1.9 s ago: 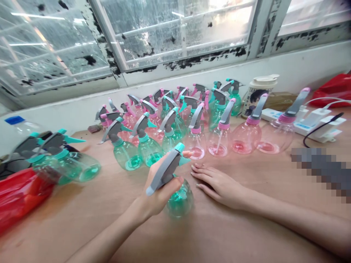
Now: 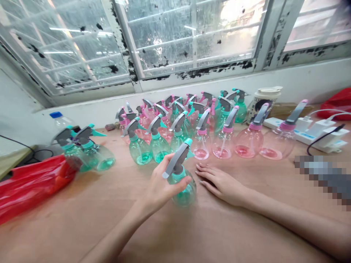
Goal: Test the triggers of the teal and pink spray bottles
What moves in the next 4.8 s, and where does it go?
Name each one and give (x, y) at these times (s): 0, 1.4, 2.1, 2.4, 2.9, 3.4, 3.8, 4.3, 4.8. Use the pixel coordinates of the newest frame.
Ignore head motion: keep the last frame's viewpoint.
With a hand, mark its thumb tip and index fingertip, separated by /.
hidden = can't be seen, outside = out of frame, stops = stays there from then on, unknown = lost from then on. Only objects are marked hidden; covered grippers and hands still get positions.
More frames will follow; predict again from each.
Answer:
teal spray bottle with grey head: (183, 178) (114, 154) (106, 155) (114, 151) (115, 148) stops
teal spray bottle with grey head: (139, 145) (139, 145) (139, 145) (139, 145) (139, 145) (139, 146) (137, 153) (135, 157) (155, 188)
left hand: (189, 175)/(184, 157) (121, 146)/(116, 142) (112, 149)/(92, 141) (120, 147)/(107, 141) (113, 153)/(100, 146) (142, 144)/(133, 138) (140, 151)/(133, 147) (136, 145)/(129, 141) (156, 188)/(156, 174)
right hand: (203, 182)/(194, 173) (169, 195)/(165, 196) (172, 200)/(166, 196) (171, 201)/(165, 197) (171, 201)/(166, 197) (170, 199)/(163, 196) (169, 199)/(165, 198) (171, 197)/(164, 190) (153, 209)/(158, 171)

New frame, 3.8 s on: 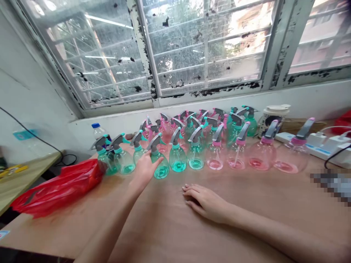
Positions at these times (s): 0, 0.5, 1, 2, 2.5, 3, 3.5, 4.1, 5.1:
teal spray bottle with grey head: (159, 159) (158, 162) (180, 188) (191, 187) (191, 188) (191, 188) (191, 189) (190, 189) (194, 196)
pink spray bottle with grey head: (156, 136) (156, 136) (156, 136) (158, 139) (159, 140) (159, 141) (159, 139) (160, 138) (163, 137)
left hand: (162, 157)/(155, 153) (160, 151)/(153, 148) (184, 186)/(181, 176) unknown
right hand: (189, 203)/(185, 202) (190, 201)/(184, 194) (177, 209)/(180, 175) (189, 212)/(191, 177) (189, 210)/(189, 175) (189, 210)/(189, 176) (190, 211)/(190, 176) (190, 212)/(189, 176) (192, 229)/(189, 183)

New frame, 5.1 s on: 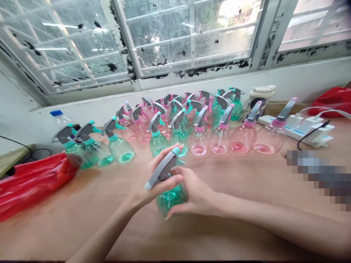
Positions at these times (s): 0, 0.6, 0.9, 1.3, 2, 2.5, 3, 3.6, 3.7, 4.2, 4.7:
teal spray bottle with grey head: (170, 188) (179, 178) (185, 173) (185, 172) (184, 172) (184, 171) stops
left hand: (181, 178)/(179, 150) (185, 168)/(192, 151) (190, 163)/(197, 154) (192, 163)/(193, 164) (192, 163)/(197, 152) (191, 163)/(197, 151) (190, 163)/(197, 151) (192, 163)/(197, 143) (191, 163)/(197, 144) (192, 162)/(193, 161) (190, 161)/(197, 149)
right hand: (167, 221)/(165, 174) (202, 193)/(195, 172) (203, 202)/(195, 171) unknown

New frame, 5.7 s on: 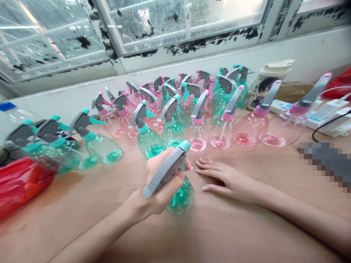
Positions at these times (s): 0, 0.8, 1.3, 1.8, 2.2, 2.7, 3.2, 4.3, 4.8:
teal spray bottle with grey head: (176, 183) (177, 179) (176, 181) (177, 181) (172, 182) (115, 168) (122, 148) (122, 141) (122, 141)
teal spray bottle with grey head: (148, 135) (148, 135) (148, 135) (148, 135) (148, 135) (148, 135) (148, 135) (146, 139) (145, 152)
left hand: (181, 173)/(187, 169) (186, 167)/(195, 147) (183, 169)/(190, 162) (190, 166)/(196, 142) (183, 189)/(179, 168) (121, 167)/(110, 163) (126, 147)/(112, 141) (152, 150)/(136, 140) (154, 164)/(136, 152)
right hand: (206, 191)/(195, 171) (206, 190)/(195, 171) (206, 190)/(194, 171) (205, 189)/(195, 171) (205, 189)/(195, 171) (205, 191)/(196, 174) (206, 190)/(196, 174) (160, 170)/(152, 162) (155, 175)/(152, 148)

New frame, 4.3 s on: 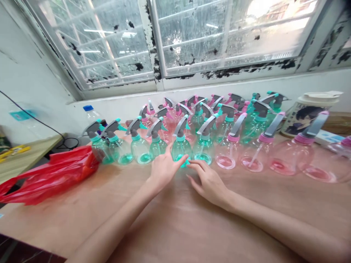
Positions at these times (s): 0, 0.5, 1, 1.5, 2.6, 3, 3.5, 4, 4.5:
teal spray bottle with grey head: (181, 145) (182, 156) (218, 204) (236, 208) (243, 194) (244, 194) (243, 193) (236, 193) (236, 193)
left hand: (186, 155)/(170, 145) (188, 169)/(170, 155) (229, 205)/(211, 169) (239, 190)/(244, 167) (250, 187)/(268, 177) (251, 187)/(266, 174) (251, 187)/(259, 177) (243, 183)/(250, 175) (240, 184)/(251, 166)
right hand: (191, 176)/(184, 167) (188, 180)/(189, 154) (220, 243)/(219, 189) (241, 213)/(230, 183) (243, 208)/(231, 184) stops

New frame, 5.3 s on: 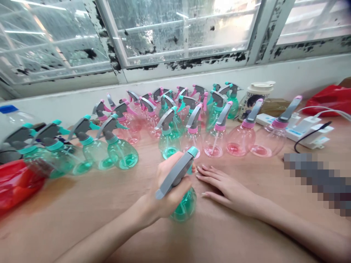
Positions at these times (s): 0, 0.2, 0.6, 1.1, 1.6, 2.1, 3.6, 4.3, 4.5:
left hand: (189, 177)/(195, 173) (190, 179)/(198, 165) (190, 172)/(196, 160) (191, 175)/(199, 161) (188, 176)/(197, 168) (188, 174)/(194, 166) (192, 171)/(195, 166) (185, 190)/(179, 165) (177, 192)/(169, 172)

